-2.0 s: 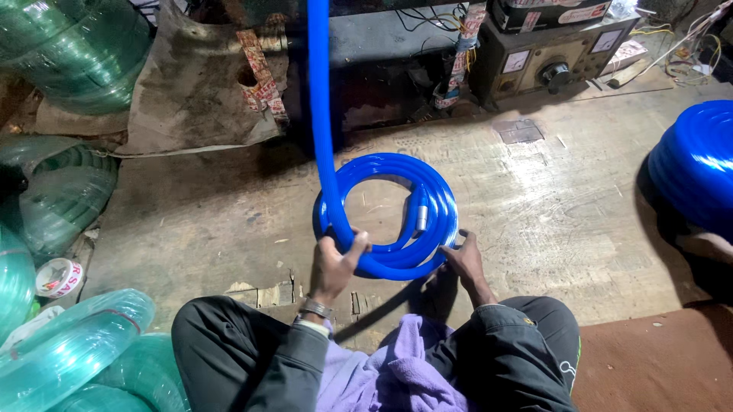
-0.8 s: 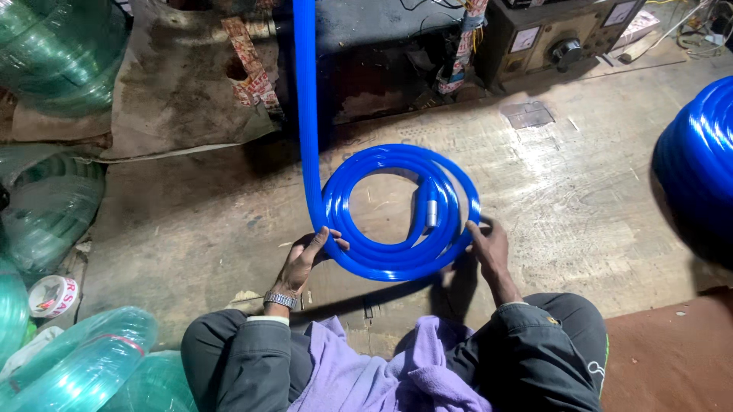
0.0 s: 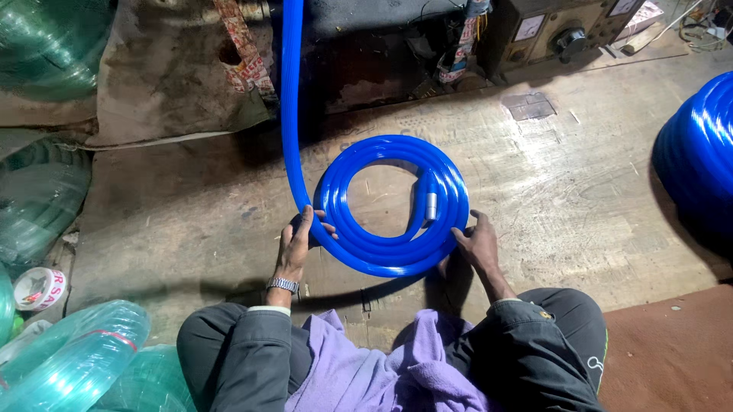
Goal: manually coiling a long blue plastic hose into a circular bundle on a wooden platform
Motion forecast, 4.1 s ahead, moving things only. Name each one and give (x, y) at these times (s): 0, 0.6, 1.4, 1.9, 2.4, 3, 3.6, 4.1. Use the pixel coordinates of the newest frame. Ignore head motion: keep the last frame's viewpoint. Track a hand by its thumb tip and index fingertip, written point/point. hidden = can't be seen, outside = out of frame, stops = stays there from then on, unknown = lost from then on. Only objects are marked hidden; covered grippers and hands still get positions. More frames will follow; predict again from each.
left hand: (310, 204)/(326, 215) (309, 203)/(322, 216) (330, 224)/(313, 216) (327, 223)/(309, 209) (323, 223)/(308, 203) (323, 222)/(317, 202) stops

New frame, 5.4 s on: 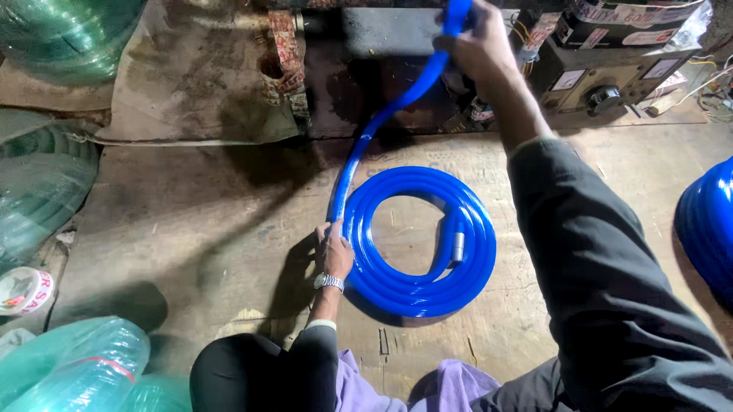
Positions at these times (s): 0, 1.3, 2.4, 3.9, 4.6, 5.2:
long blue plastic hose with a metal end: (417, 240) (414, 240) (415, 237) (420, 241) (421, 241) (434, 243)
left hand: (340, 239)/(342, 219) (339, 238)/(344, 217) (341, 240)/(342, 222) (346, 253)/(343, 234) (351, 260)/(344, 238) (398, 221)/(394, 208)
right hand: (435, 43)/(438, 23) (530, 134)/(548, 121) (501, 185)/(508, 168) (533, 199)/(544, 182) (532, 236)/(553, 224) (496, 255)/(511, 240)

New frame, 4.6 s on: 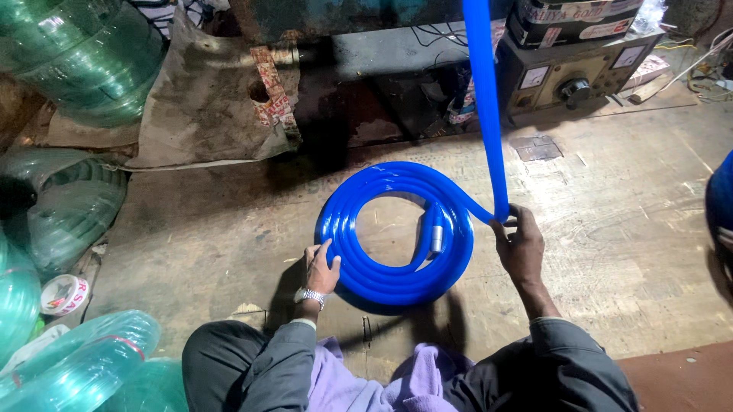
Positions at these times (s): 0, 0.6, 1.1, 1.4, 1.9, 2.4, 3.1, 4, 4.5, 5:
long blue plastic hose with a metal end: (394, 233) (401, 232) (405, 236) (406, 235) (410, 232) (406, 232) stops
left hand: (338, 258)/(331, 238) (366, 214)/(363, 203) (452, 137)/(421, 107) (446, 168)/(431, 150) (421, 204)/(438, 192) (440, 225)/(458, 226) (441, 239)/(443, 255) (429, 254)/(432, 269) (420, 261)/(424, 271) (376, 204)/(350, 209)
right hand: (488, 218)/(505, 205) (458, 239)/(470, 224) (453, 255)/(455, 236) (459, 253)/(462, 235) (505, 228)/(507, 205) (492, 219)/(491, 222) (487, 223)/(496, 218) (471, 249)/(484, 234) (467, 251)/(479, 231) (465, 254)/(478, 232)

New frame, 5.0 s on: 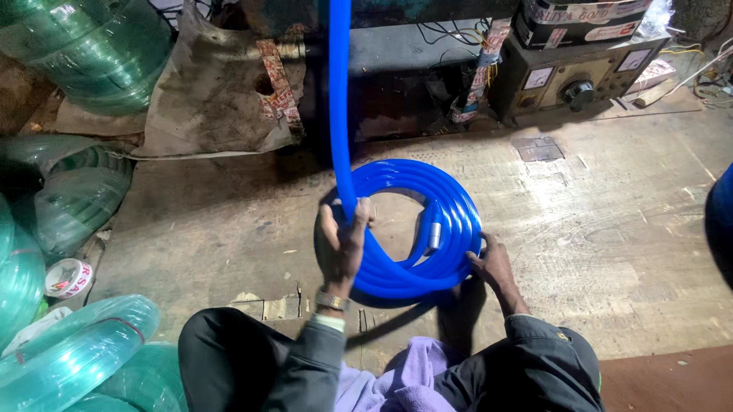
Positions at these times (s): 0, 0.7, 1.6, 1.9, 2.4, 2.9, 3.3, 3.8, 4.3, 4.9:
left hand: (373, 199)/(348, 204) (330, 230)/(337, 230) (328, 237)/(338, 235) (329, 234)/(340, 236) (336, 233)/(334, 249) (330, 240)/(329, 244) (336, 249)/(328, 247) (325, 236)/(305, 227) (324, 240)/(306, 227) (325, 243)/(309, 226)
right hand: (463, 253)/(477, 232) (458, 262)/(477, 240) (450, 278)/(474, 256) (449, 283)/(471, 260) (407, 322)/(402, 299) (401, 314)/(398, 295) (396, 319)/(391, 303) (396, 317)/(390, 300) (393, 318)/(386, 305) (390, 314)/(387, 307)

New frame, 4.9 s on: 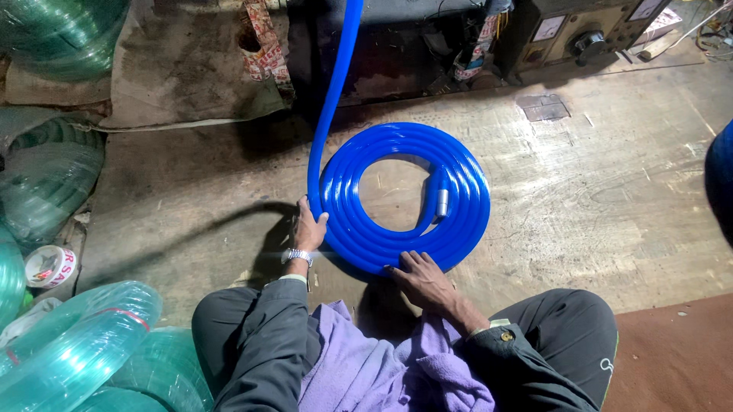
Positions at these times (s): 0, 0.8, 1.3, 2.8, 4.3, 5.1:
left hand: (326, 212)/(306, 196) (321, 211)/(313, 191) (321, 211)/(316, 192) (320, 206)/(320, 191) (316, 198)/(318, 178) (317, 202)/(319, 181)
right hand: (399, 281)/(396, 275) (399, 288)/(391, 276) (396, 284)/(394, 277) (392, 278)/(391, 273) (469, 36)/(467, 14) (462, 81)/(457, 60)

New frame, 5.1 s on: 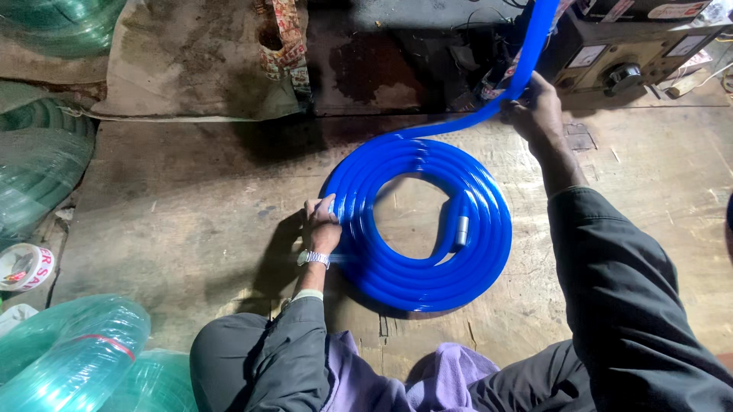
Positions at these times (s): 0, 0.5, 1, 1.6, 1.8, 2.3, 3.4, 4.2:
right hand: (506, 109)/(504, 86) (507, 116)/(508, 94) (494, 132)/(497, 110) (495, 140)/(504, 121) (498, 141)/(508, 122) (534, 117)/(534, 102) (555, 163)/(560, 148) (531, 201)/(544, 188)

